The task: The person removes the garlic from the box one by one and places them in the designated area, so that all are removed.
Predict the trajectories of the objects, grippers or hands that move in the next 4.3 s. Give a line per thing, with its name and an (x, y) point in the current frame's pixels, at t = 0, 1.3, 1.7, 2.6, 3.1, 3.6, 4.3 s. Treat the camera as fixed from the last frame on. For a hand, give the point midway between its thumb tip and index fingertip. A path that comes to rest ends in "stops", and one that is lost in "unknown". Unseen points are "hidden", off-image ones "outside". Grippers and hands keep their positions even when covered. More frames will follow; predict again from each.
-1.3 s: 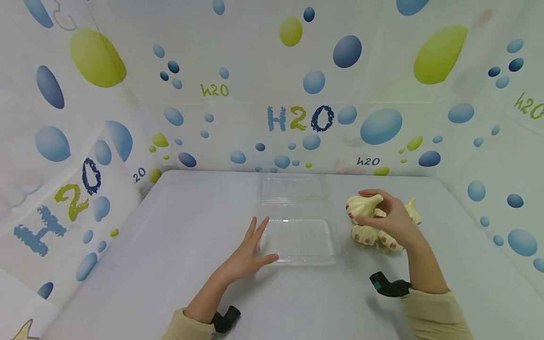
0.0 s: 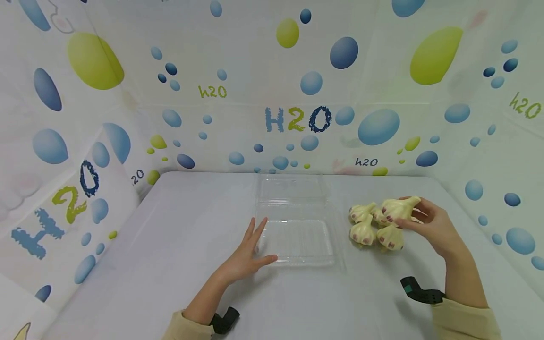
garlic bulb: (398, 210) (420, 221) (421, 225) (414, 232) (414, 231) (416, 234) hidden
right hand: (390, 210) (416, 220) (416, 226) (414, 231) (417, 230) (419, 231) unknown

